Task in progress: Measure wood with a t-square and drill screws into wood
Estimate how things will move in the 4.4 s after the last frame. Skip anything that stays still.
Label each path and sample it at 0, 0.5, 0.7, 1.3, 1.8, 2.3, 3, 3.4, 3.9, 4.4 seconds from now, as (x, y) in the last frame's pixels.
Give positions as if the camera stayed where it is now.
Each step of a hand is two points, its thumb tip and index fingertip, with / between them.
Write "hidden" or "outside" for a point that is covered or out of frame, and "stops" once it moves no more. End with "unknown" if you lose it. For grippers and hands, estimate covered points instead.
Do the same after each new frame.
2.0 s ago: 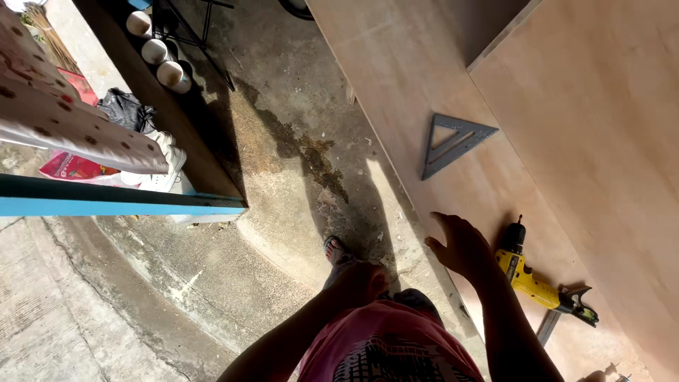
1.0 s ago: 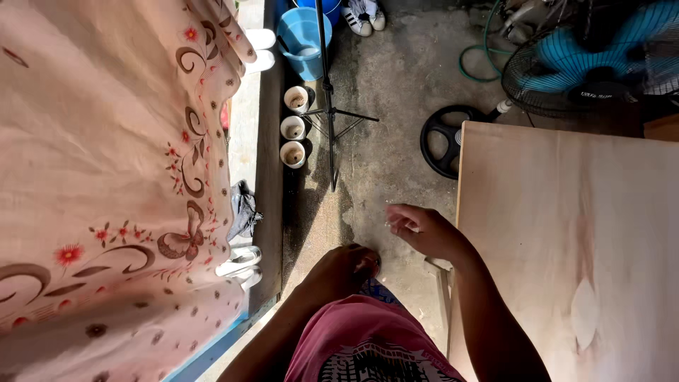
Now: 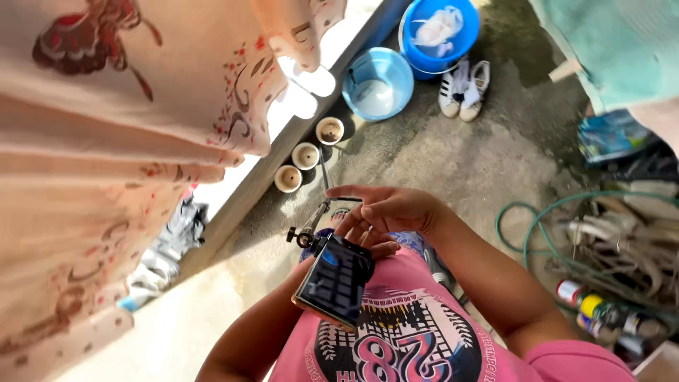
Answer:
black tripod with mounted phone: (315, 223) (316, 230) (314, 227) (292, 247) (304, 231) (328, 234) (460, 178) (460, 114) (440, 110) hidden
left hand: (406, 264)/(406, 260) (388, 245)/(388, 245) (385, 248)/(386, 250) (351, 258)/(355, 259) (306, 303)/(313, 295) (317, 281)/(322, 270) (383, 257)/(382, 249) (374, 248)/(373, 242) (331, 247)/(331, 241) (186, 358)/(195, 348)
right hand: (367, 215)/(328, 196) (346, 233)/(308, 214) (345, 226)/(311, 212) (351, 329)/(297, 277) (382, 214)/(331, 173) (320, 228)/(322, 227) (447, 174)/(448, 175) (450, 112)/(451, 112) (424, 130)/(443, 122) (200, 342)/(195, 346)

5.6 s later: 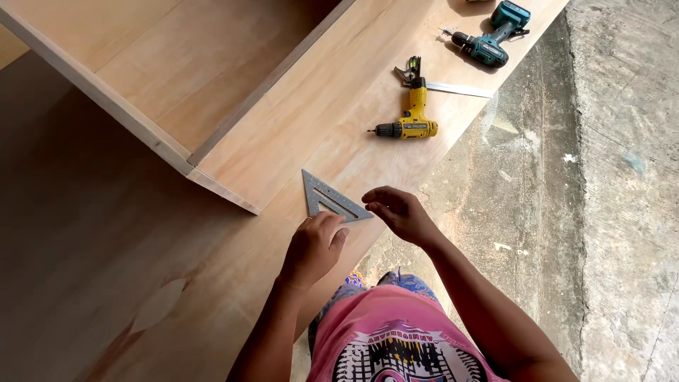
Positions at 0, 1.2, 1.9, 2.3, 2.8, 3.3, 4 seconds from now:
gray triangular speed square: (330, 202) (330, 202) (330, 202) (327, 203) (365, 184) (493, 25) (459, 18)
teal cordless drill: (491, 40) (491, 40) (491, 40) (491, 40) (504, 35) (530, 15) (540, 3)
combination square with steel ruler: (437, 85) (436, 85) (426, 98) stops
left hand: (343, 231)/(344, 219) (299, 101)/(277, 100) unknown
right hand: (369, 205)/(364, 197) (469, 87)/(462, 83) (455, 84)/(444, 78) (466, 75)/(456, 71) (475, 59)/(465, 33) (502, 43)/(492, 19) (469, 48)/(456, 43)

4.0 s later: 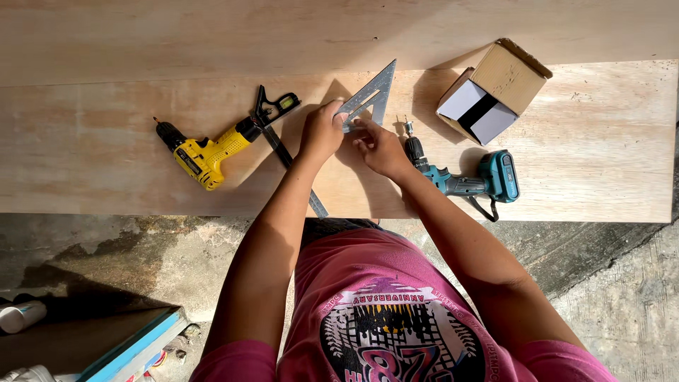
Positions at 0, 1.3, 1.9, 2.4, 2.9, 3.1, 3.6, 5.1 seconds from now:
gray triangular speed square: (370, 100) (343, 64) stops
teal cordless drill: (458, 180) (458, 180) (458, 180) (458, 180) (458, 180) (449, 189) (417, 178) (402, 153)
left hand: (340, 116)/(343, 108) (337, 82)/(307, 82) (359, 84)/(317, 78) (363, 86)/(324, 79) (361, 91)/(325, 80) (354, 101)/(336, 92) (362, 114)/(359, 107) (384, 123)/(363, 104)
right hand: (359, 144)/(356, 125) (377, 150)/(372, 140) (374, 163)/(369, 156) (373, 157)/(368, 149) (392, 167)/(384, 158) (452, 194)/(438, 163) (418, 183)/(413, 153) (402, 148)/(395, 127)

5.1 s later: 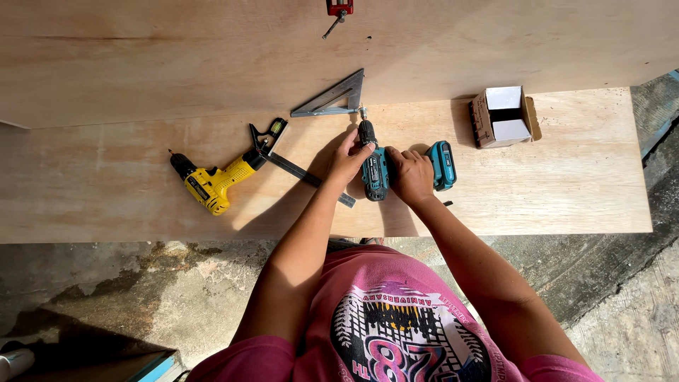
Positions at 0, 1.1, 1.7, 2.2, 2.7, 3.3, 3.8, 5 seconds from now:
gray triangular speed square: (336, 98) (336, 98) (336, 98) (336, 98) (344, 104) (272, 124) (256, 136) (248, 141)
left hand: (376, 144)/(357, 130) (374, 145)/(357, 129) (373, 143)/(356, 128) (372, 142)/(356, 127) (332, 113)/(323, 103) (257, 114)/(262, 103) (237, 128)/(239, 122) (384, 168)/(358, 146)

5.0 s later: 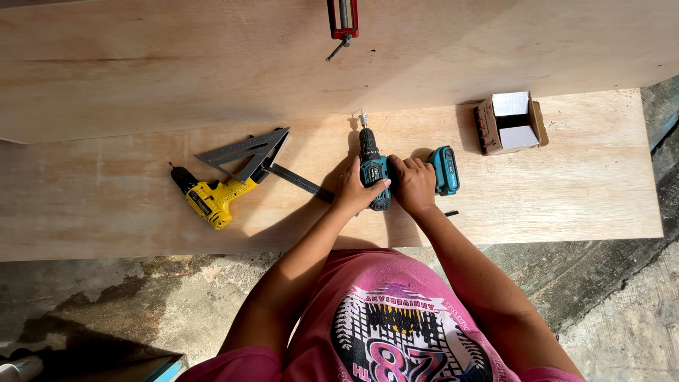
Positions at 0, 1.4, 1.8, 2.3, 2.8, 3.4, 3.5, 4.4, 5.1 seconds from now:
left hand: (388, 181)/(361, 157) (385, 178)/(367, 162) (388, 225)/(354, 156) (380, 220)/(356, 153) stops

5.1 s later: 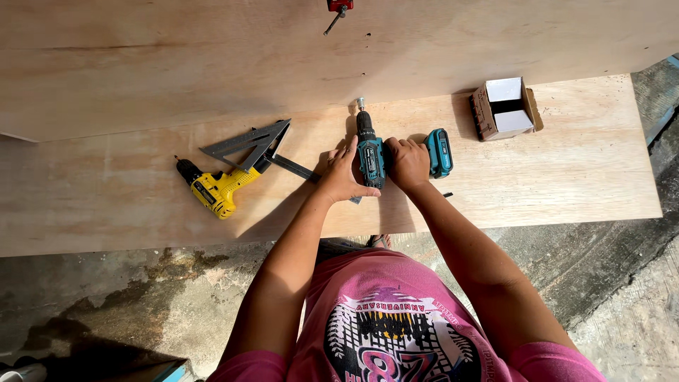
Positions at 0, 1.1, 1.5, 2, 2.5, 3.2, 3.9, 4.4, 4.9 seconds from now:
yellow cordless drill: (219, 189) (219, 189) (219, 189) (219, 189) (219, 189) (219, 189) (206, 194) (194, 209) (387, 203)
teal cordless drill: (387, 159) (403, 164) (402, 168) (458, 175) (476, 177) stops
small cardboard screw box: (504, 109) (504, 109) (504, 109) (511, 122) (517, 122) stops
small black screw: hidden hidden hidden hidden hidden hidden (201, 224) (165, 245) (326, 133)
left hand: (379, 200)/(353, 137) (382, 179)/(372, 158) (403, 179)/(381, 146) (456, 182)/(449, 148) (452, 169)/(452, 152) (390, 178)/(393, 175) (203, 225)/(208, 222) (172, 243)/(178, 236) (327, 135)/(334, 134)
right hand: (393, 160)/(388, 148) (458, 178)/(454, 171) (500, 117)/(499, 116) (505, 121)/(506, 123) (520, 122)/(512, 122) (501, 126)/(491, 120) (222, 188)/(199, 182) (206, 218)/(176, 189) (383, 207)/(383, 176)

